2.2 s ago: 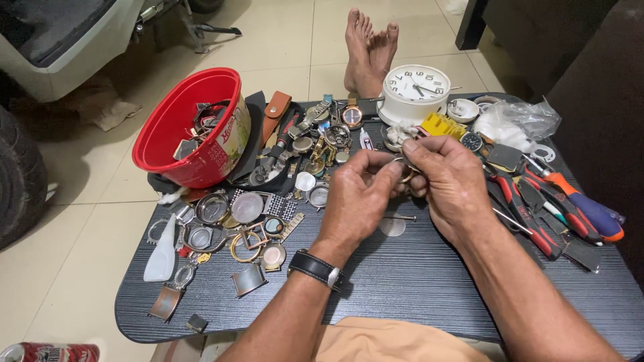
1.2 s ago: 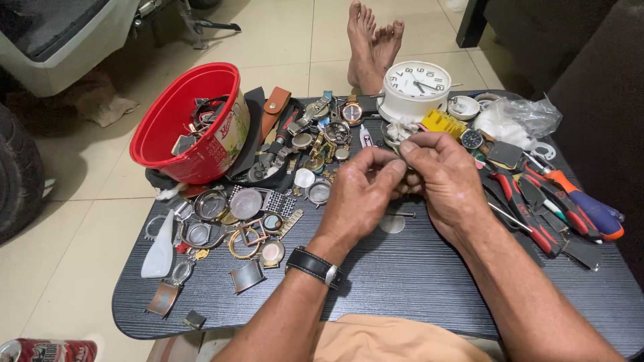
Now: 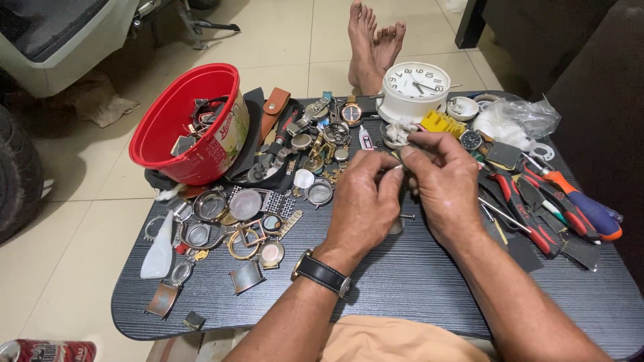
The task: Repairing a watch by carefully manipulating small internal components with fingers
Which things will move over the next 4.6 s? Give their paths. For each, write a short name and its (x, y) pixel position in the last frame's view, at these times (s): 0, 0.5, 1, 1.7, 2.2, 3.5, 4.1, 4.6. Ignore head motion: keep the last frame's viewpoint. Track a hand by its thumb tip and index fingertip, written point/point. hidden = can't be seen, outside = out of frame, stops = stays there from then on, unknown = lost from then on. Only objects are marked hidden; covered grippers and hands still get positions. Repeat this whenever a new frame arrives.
left hand: (395, 174)/(402, 168) (383, 163)/(391, 159) (382, 160)/(390, 158) (382, 167)/(387, 158) (393, 163)/(398, 164) (376, 156)/(387, 163) (387, 157)/(392, 162) (395, 163)/(399, 163)
right hand: (403, 149)/(410, 138) (410, 142)/(416, 132) (405, 145)/(409, 139) (398, 155)/(401, 145) (405, 146)/(411, 140) (394, 153)/(397, 143) (403, 149)/(407, 141) (409, 144)/(417, 138)

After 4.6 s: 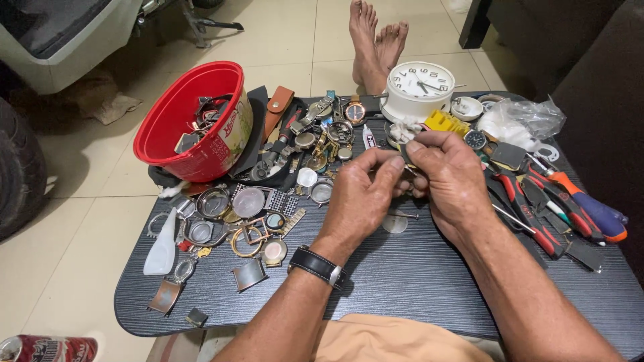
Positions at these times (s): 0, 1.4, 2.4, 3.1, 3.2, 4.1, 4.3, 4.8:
round metal watch case: (406, 168) (402, 171) (395, 166) (390, 165) (396, 169) (407, 173) stops
left hand: (396, 162)/(401, 162) (390, 166)/(400, 169) (385, 164)/(391, 161) (376, 164)/(383, 161) (382, 168)/(390, 164) (394, 167)/(388, 151) (398, 167)/(392, 154) (389, 167)/(394, 160)
right hand: (410, 143)/(418, 138) (405, 149)/(409, 138) (400, 151)/(402, 141) (395, 152)/(393, 141) (401, 147)/(402, 136) (407, 151)/(404, 142) (409, 154)/(405, 141) (407, 143)/(410, 139)

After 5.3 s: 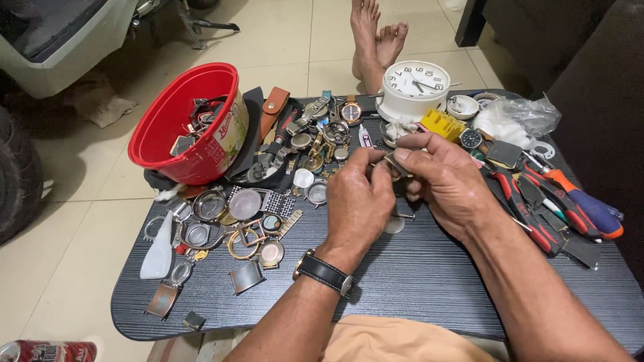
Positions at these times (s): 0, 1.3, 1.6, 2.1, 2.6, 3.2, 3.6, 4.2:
left hand: (379, 168)/(387, 160) (378, 165)/(368, 134) (371, 165)/(379, 159) (377, 168)/(387, 168) (384, 170)/(396, 165) (381, 165)/(394, 164) (381, 164)/(395, 164) (371, 165)/(380, 155)

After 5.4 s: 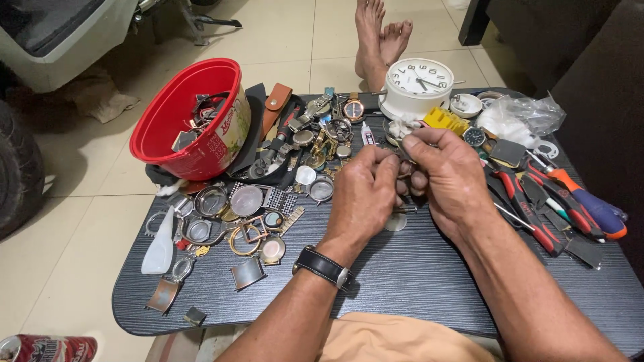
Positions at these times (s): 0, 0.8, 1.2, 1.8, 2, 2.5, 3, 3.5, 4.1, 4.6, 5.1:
round metal watch case: (402, 164) (403, 162) (403, 168) (409, 170) (393, 160) (390, 162) (401, 164) (403, 164) (412, 170) (391, 157) (387, 158)
small folded piece of dark sandpaper: (406, 153) (407, 158) (406, 159) (405, 152) (401, 164) (399, 167) (403, 153) (407, 156) (410, 151) (397, 161) (392, 166)
left hand: (391, 161)/(400, 161) (392, 165)/(396, 158) (388, 166)/(379, 140) (397, 163)/(394, 142) (384, 159)/(379, 144) (383, 159)/(388, 157) (387, 159)/(395, 158) (390, 160)/(399, 158) (399, 161)/(403, 159) (383, 155)/(393, 157) (381, 157)/(389, 156)
right hand: (408, 139)/(413, 137) (405, 145)/(412, 137) (403, 148)/(410, 140) (408, 139)/(410, 139) (400, 150)/(404, 139) (396, 155)/(400, 138) (405, 142)/(407, 136) (406, 144)/(406, 136) (412, 141)/(408, 137) (395, 148)/(402, 135) (389, 152)/(400, 139)

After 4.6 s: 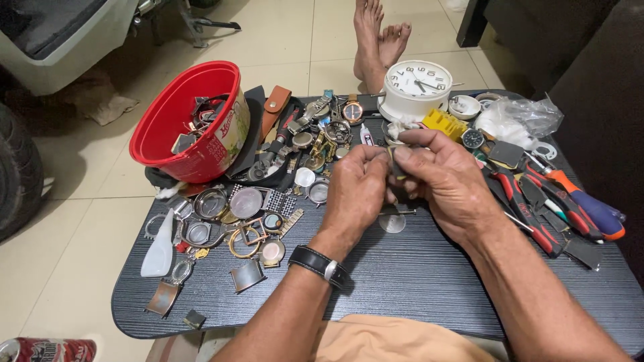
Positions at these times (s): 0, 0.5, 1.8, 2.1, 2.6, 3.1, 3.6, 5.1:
round metal watch case: (390, 160) (386, 160) (396, 159) (405, 171) (400, 171) (398, 164) (402, 166) (404, 167)
small folded piece of dark sandpaper: (396, 164) (391, 168) (402, 156) (403, 158) (401, 162) (401, 156) (402, 155) (407, 156)
left hand: (382, 158)/(392, 159) (380, 160)/(388, 159) (386, 165)/(392, 141) (392, 166)/(389, 139) (387, 167)/(383, 140) (381, 164)/(393, 156) (383, 166)/(394, 161) (389, 163)/(400, 166)
right hand: (394, 150)/(401, 138) (388, 155)/(399, 142) (404, 145)/(408, 139) (404, 148)/(405, 140) (400, 147)/(404, 139) (404, 146)/(412, 139) stops

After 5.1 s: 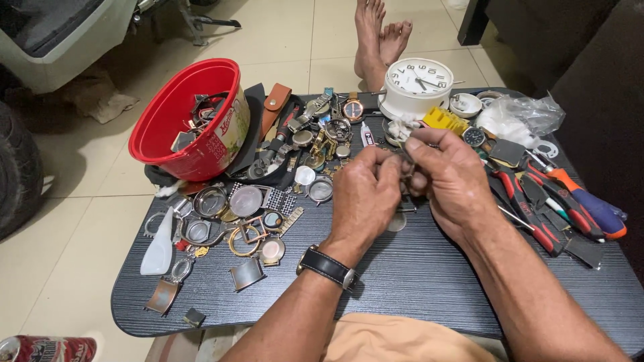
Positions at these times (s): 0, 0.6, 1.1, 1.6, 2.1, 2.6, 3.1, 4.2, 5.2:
round metal watch case: (404, 165) (412, 169) (399, 164) (389, 162) (406, 164) (398, 163) (391, 158) (412, 168) (413, 171)
small folded piece of dark sandpaper: (408, 154) (412, 150) (404, 158) (403, 158) (411, 150) (404, 160) (398, 164) (410, 152) (408, 152)
left hand: (389, 160)/(400, 163) (391, 165)/(400, 168) (385, 161)/(395, 159) (373, 162)/(381, 153) (395, 156)/(402, 157) (387, 158)/(390, 160) (377, 151)/(388, 154) (396, 161)/(406, 161) (398, 162)/(407, 162)
right hand: (409, 143)/(414, 136) (416, 138)/(418, 132) (404, 146)/(401, 137) (409, 143)/(410, 139) (417, 146)/(417, 137) (406, 147)/(405, 138) (400, 152)/(403, 137) (410, 139)/(412, 134) (410, 145)/(417, 136)

